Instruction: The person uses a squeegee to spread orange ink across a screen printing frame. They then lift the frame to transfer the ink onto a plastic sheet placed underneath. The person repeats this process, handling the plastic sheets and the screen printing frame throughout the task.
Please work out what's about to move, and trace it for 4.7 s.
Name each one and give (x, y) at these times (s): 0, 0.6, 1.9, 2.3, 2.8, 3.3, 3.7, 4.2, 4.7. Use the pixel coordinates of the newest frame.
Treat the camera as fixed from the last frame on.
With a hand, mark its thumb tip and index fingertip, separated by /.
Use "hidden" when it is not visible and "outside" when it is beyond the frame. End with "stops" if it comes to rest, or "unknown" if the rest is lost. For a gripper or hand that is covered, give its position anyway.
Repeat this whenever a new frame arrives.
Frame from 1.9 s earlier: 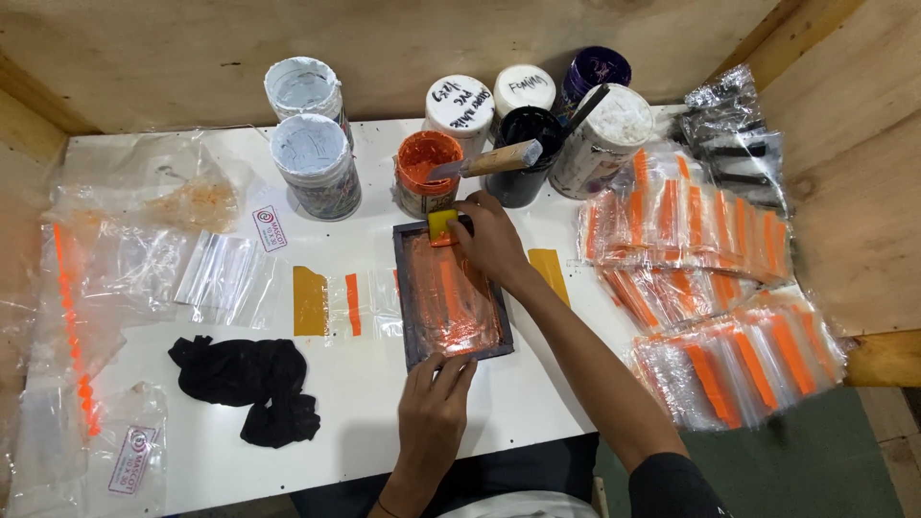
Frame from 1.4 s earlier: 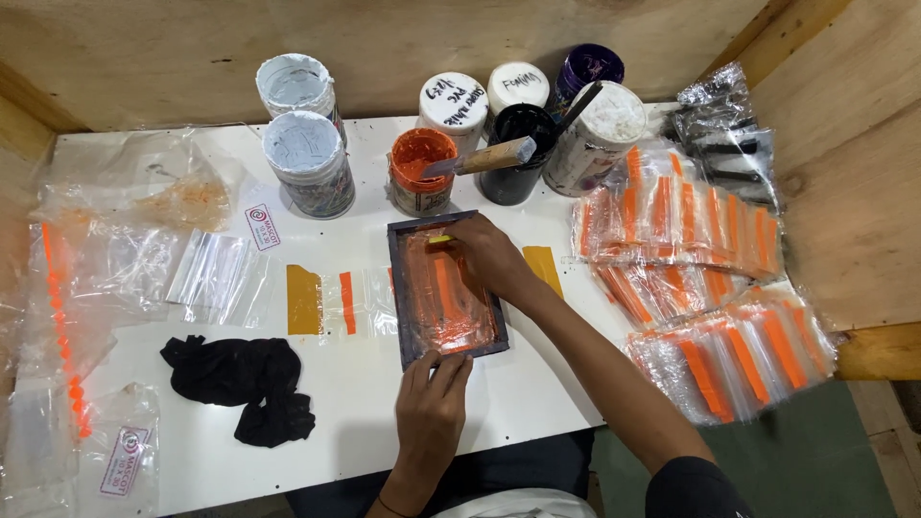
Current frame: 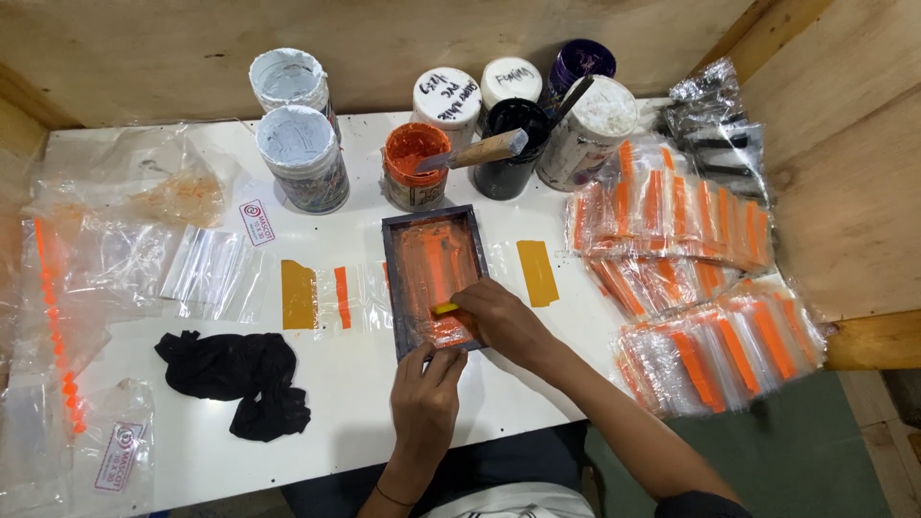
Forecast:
small yellow squeegee: (445, 308) (433, 239) (436, 284) (431, 231) (428, 288) (448, 323) (442, 263) (433, 246) (437, 279)
left hand: (463, 364)/(461, 348) (455, 361)/(460, 351) (445, 359)/(452, 366) (442, 361)/(452, 363) (446, 359)/(452, 362) (451, 361)/(453, 361) (440, 357)/(454, 366) (444, 357)/(454, 366) (447, 359)/(454, 364)
right hand: (455, 322)/(448, 303) (453, 240)/(437, 232) (441, 297)/(431, 286) (447, 239)/(437, 227) (442, 299)/(434, 285) (472, 330)/(450, 313) (444, 278)/(441, 268) (443, 254)/(433, 237) (454, 292)/(440, 274)

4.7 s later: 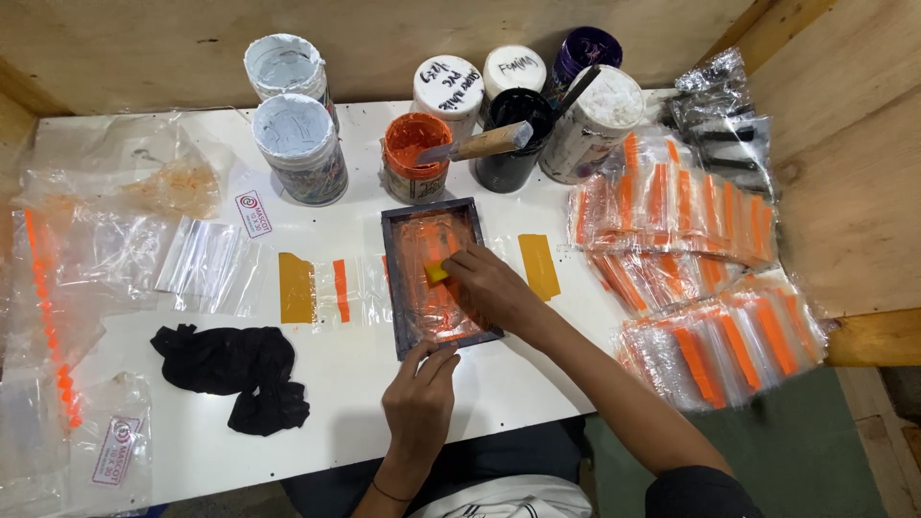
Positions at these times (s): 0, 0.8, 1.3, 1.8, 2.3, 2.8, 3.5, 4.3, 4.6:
small yellow squeegee: (436, 272) (447, 323) (443, 251) (430, 219) stops
left hand: (447, 353)/(454, 358) (450, 356)/(454, 354) (437, 355)/(454, 360) (437, 354)/(452, 361) (436, 356)/(453, 360) (314, 283)/(316, 271) stops
right hand: (454, 285)/(439, 267) (479, 324)/(452, 319) (459, 249)/(446, 249) (443, 218)/(445, 201) (462, 233)/(472, 211) (466, 234)/(471, 215) stops

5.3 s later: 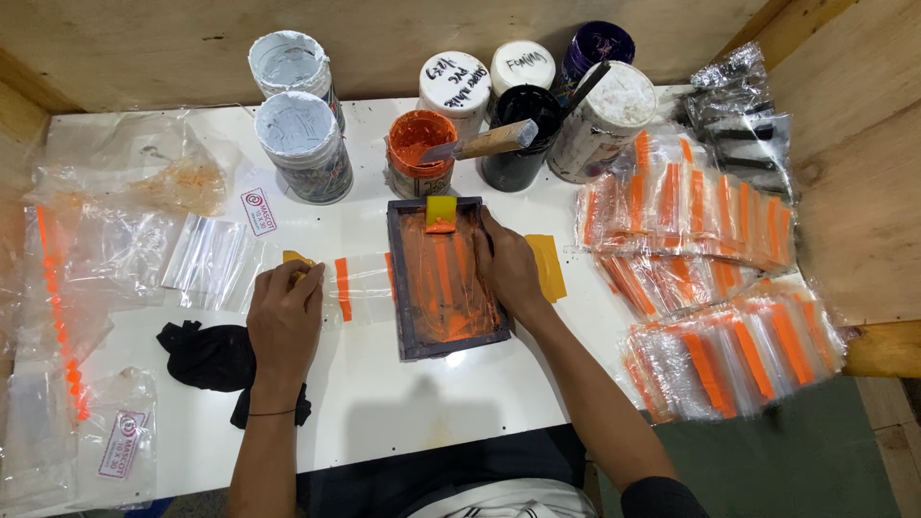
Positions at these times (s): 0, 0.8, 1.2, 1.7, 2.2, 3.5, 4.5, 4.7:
small yellow squeegee: (440, 213) (440, 214) (446, 230) (448, 316) (493, 235) (487, 212) stops
dark screen printing frame with orange ink: (448, 276) (447, 277) (453, 298) (462, 398) (503, 299) (497, 272) stops
left hand: (319, 279)/(321, 268) (319, 279)/(319, 267) (314, 275)/(315, 265) (368, 336)/(367, 315) (386, 353)/(391, 337) (391, 355)/(394, 337) (518, 368)/(524, 347) (515, 365)/(524, 343)
right hand: (477, 233)/(481, 208) (477, 231)/(482, 206) (486, 248)/(492, 224) (491, 337)/(494, 300) (533, 253)/(534, 225) (525, 228)/(527, 203) stops

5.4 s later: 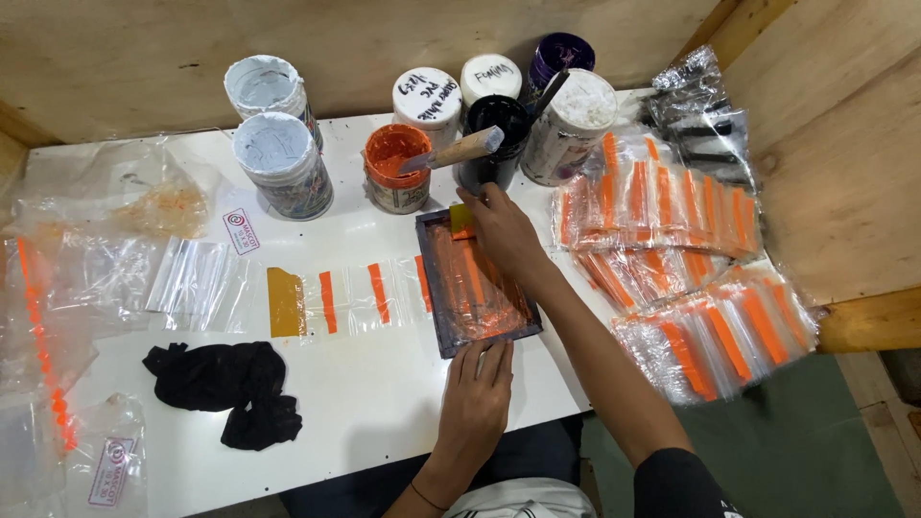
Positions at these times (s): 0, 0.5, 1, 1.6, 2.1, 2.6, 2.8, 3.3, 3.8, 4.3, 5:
small yellow squeegee: (460, 220) (459, 229) (463, 251) (474, 289) (485, 303) (462, 226) (458, 226) (468, 269) (477, 302) (486, 318) (461, 230)
right hand: (482, 218)/(462, 188) (480, 232)/(467, 224) (473, 257)/(467, 249) (484, 304)/(479, 293) (500, 314)/(486, 309) (480, 235)/(456, 221) (482, 235)/(458, 221) (486, 287)/(472, 268) (500, 312)/(481, 304) (509, 323)/(488, 316) (488, 236)/(460, 224)

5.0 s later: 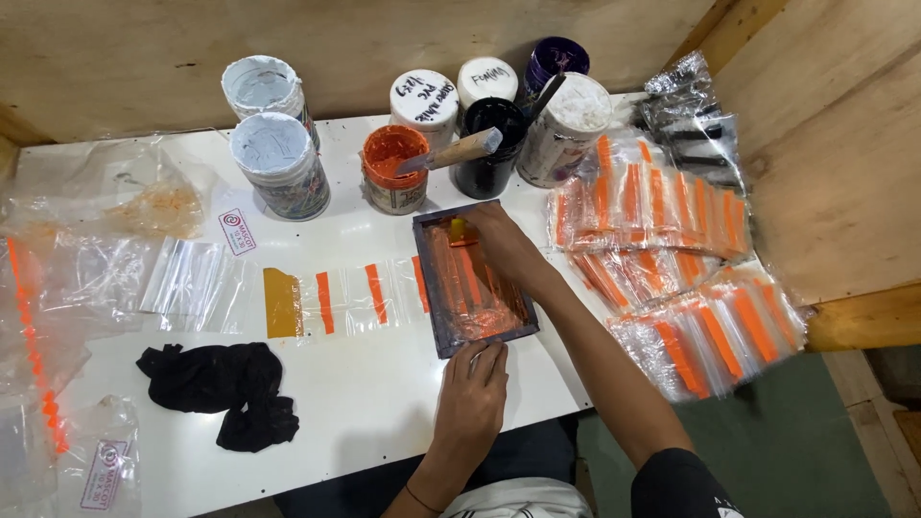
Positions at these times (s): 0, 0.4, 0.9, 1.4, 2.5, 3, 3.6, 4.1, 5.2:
left hand: (500, 373)/(505, 346) (499, 372)/(504, 347) (502, 367)/(505, 349) (291, 274)/(288, 263) stops
right hand: (484, 236)/(456, 224) (488, 216)/(487, 197) (500, 231)/(501, 210) (496, 231)/(498, 215) (501, 232)/(504, 213) (497, 230)/(500, 209) stops

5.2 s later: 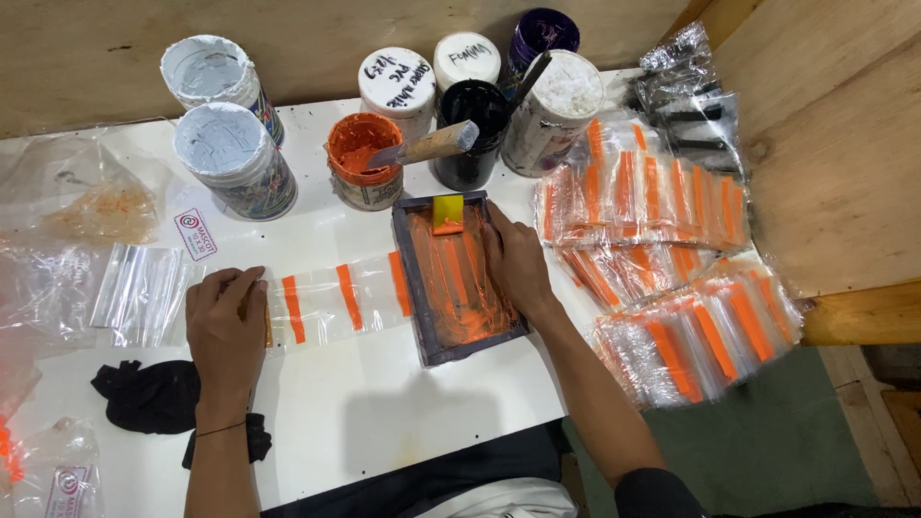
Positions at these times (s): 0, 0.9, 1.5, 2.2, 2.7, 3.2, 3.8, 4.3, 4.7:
small yellow squeegee: (448, 214) (448, 214) (448, 214) (368, 373) (358, 408) stops
dark screen printing frame with orange ink: (459, 276) (460, 276) (461, 277) (431, 383) (426, 399) stops
left hand: (259, 282)/(258, 271) (259, 283)/(258, 270) (257, 283)/(258, 271) (260, 282)/(260, 271) (259, 283)/(260, 271) (255, 281)/(258, 276) (261, 288)/(261, 283) stops
right hand: (482, 223)/(483, 200) (484, 225)/(485, 202) (484, 225)/(485, 201) (397, 325)/(359, 317) (373, 365)/(346, 351) (468, 243)/(463, 229) (469, 247)/(465, 242) (469, 245)/(464, 235) (472, 242)/(467, 228)

